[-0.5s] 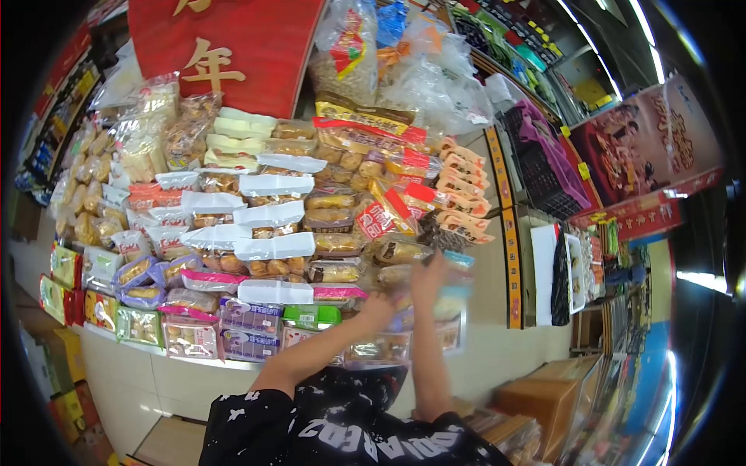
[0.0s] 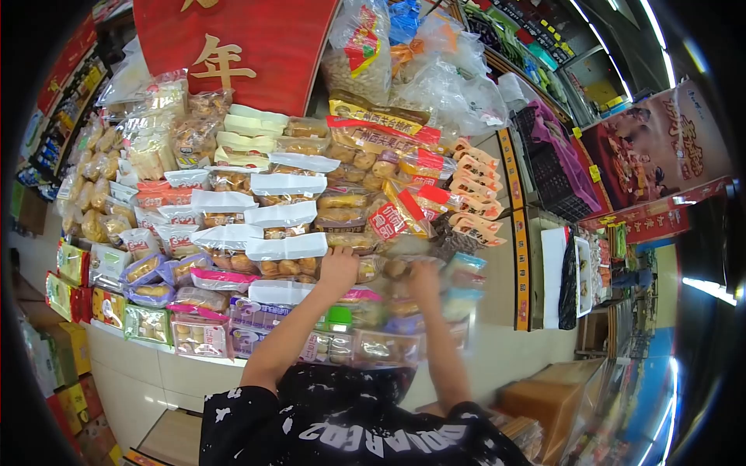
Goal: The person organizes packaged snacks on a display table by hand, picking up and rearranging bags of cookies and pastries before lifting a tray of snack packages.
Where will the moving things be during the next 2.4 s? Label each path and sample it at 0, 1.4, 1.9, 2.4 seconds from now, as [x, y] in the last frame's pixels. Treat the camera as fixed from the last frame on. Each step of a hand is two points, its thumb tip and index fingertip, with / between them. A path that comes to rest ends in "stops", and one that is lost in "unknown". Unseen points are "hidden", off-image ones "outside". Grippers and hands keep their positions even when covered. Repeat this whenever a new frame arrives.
clear pastry bag with pink top: [359, 299] [355, 301] [365, 253] [357, 259]
clear pastry pack with brown ends: [410, 267] [397, 294] [397, 294] [430, 283]
clear pack of golden cake with brown ends: [353, 269] [357, 249] hidden hidden
left hand: [353, 267]/[354, 260] [357, 257]/[357, 244] [358, 293]/[359, 286] [355, 280]/[352, 263]
right hand: [407, 278]/[413, 264] [369, 305]/[369, 296] [392, 261]/[389, 252] [408, 300]/[404, 288]

